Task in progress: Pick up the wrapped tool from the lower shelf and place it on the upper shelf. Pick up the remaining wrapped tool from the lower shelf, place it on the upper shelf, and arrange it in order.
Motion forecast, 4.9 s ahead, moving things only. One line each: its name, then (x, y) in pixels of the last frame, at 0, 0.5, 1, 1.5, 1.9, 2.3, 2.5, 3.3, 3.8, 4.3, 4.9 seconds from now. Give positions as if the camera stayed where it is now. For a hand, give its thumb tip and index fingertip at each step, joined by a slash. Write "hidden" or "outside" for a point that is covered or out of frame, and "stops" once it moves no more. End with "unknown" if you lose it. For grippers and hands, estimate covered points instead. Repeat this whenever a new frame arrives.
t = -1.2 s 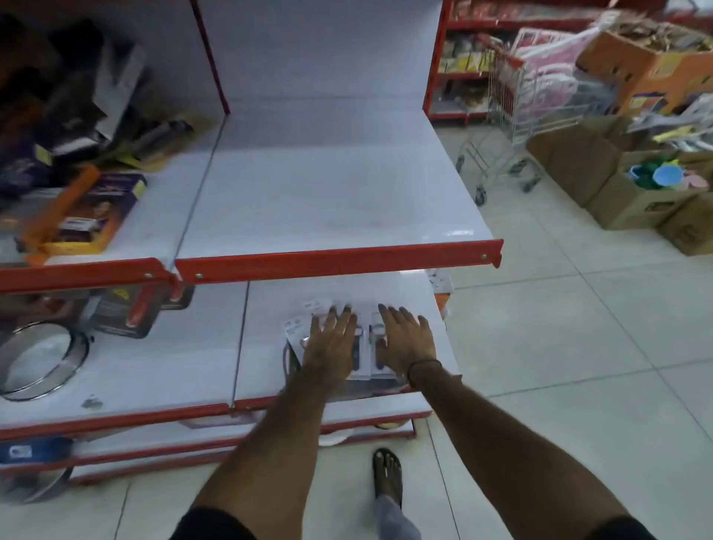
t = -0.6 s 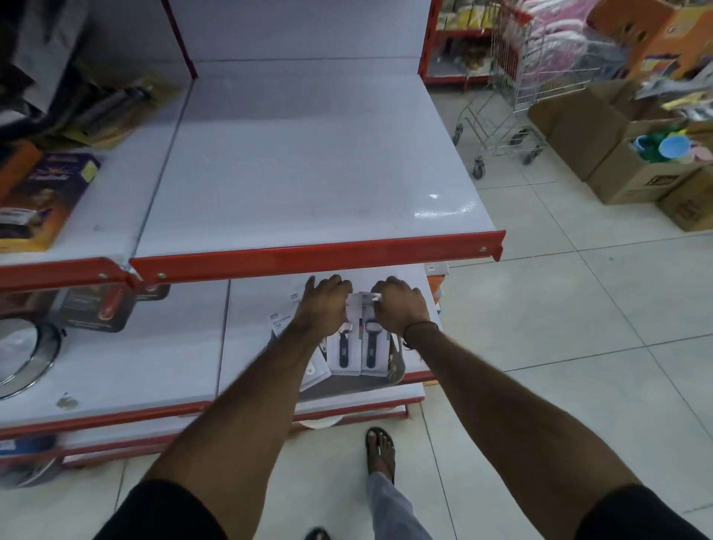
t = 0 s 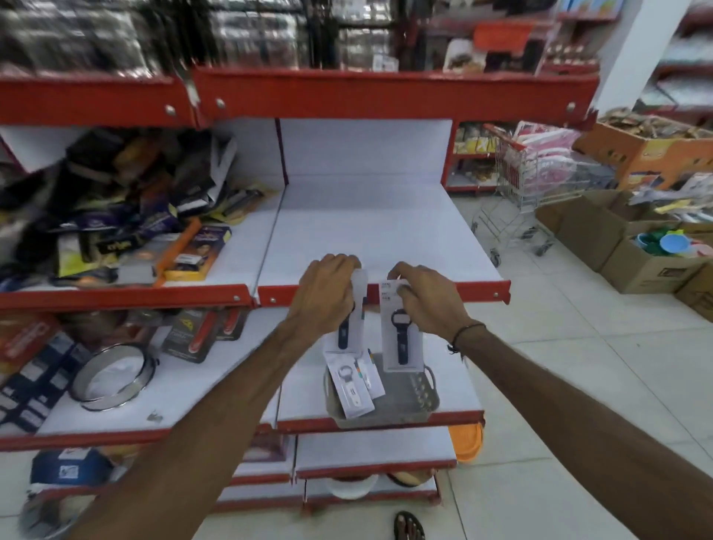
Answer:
packaged dark-handled bottle opener: (345, 318) (309, 239) (316, 267) stops
packaged dark-handled bottle opener: (401, 327) (363, 232) (353, 264) stops
packaged white-handled bottle opener: (350, 386) (350, 386) (350, 386) (350, 386) (350, 386) (350, 386) (351, 378) (385, 295) (389, 238) (387, 270) (387, 270)
packaged white-handled bottle opener: (367, 372) (367, 372) (367, 372) (367, 372) (367, 372) (367, 372) (368, 358) (432, 293) (434, 233) (426, 267) (426, 267)
left hand: (342, 284)/(354, 271) (304, 201)/(313, 198) (314, 246)/(317, 225) (329, 291)/(333, 285) (339, 371)/(338, 343) (339, 362)/(335, 347) (339, 354)/(337, 345) (379, 246)/(386, 241) (378, 200)/(387, 198) (341, 248)/(334, 231) (319, 282)/(320, 249)
right hand: (405, 288)/(395, 280) (370, 194)/(358, 193) (361, 231)/(348, 228) (368, 277)/(367, 277) (380, 355)/(375, 336) (356, 358)/(348, 330) (361, 347)/(356, 331) (433, 244)/(426, 244) (441, 195)/(429, 196) (380, 243)/(381, 224) (349, 276)/(348, 250)

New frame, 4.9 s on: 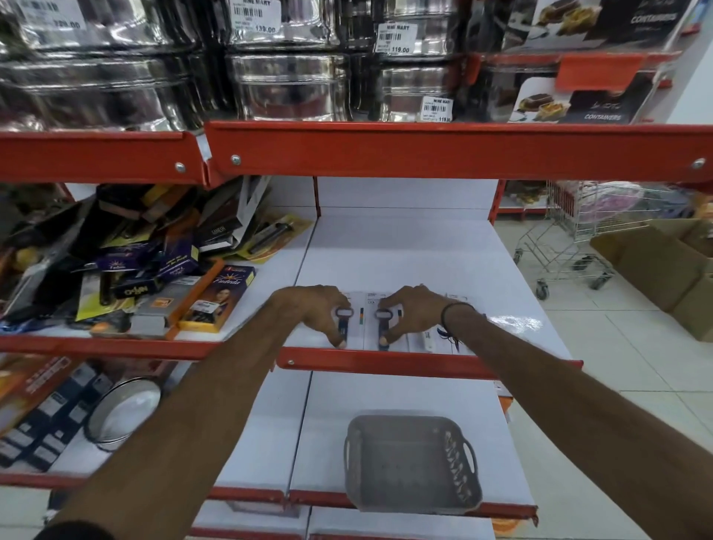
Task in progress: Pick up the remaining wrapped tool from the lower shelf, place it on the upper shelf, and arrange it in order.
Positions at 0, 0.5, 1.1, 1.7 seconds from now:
left hand: (344, 343)/(348, 300) (345, 344)/(347, 303) (383, 334)/(380, 297) (385, 346)/(383, 311)
right hand: (379, 340)/(380, 303) (385, 346)/(379, 306) (432, 344)/(423, 295) (429, 346)/(421, 300)

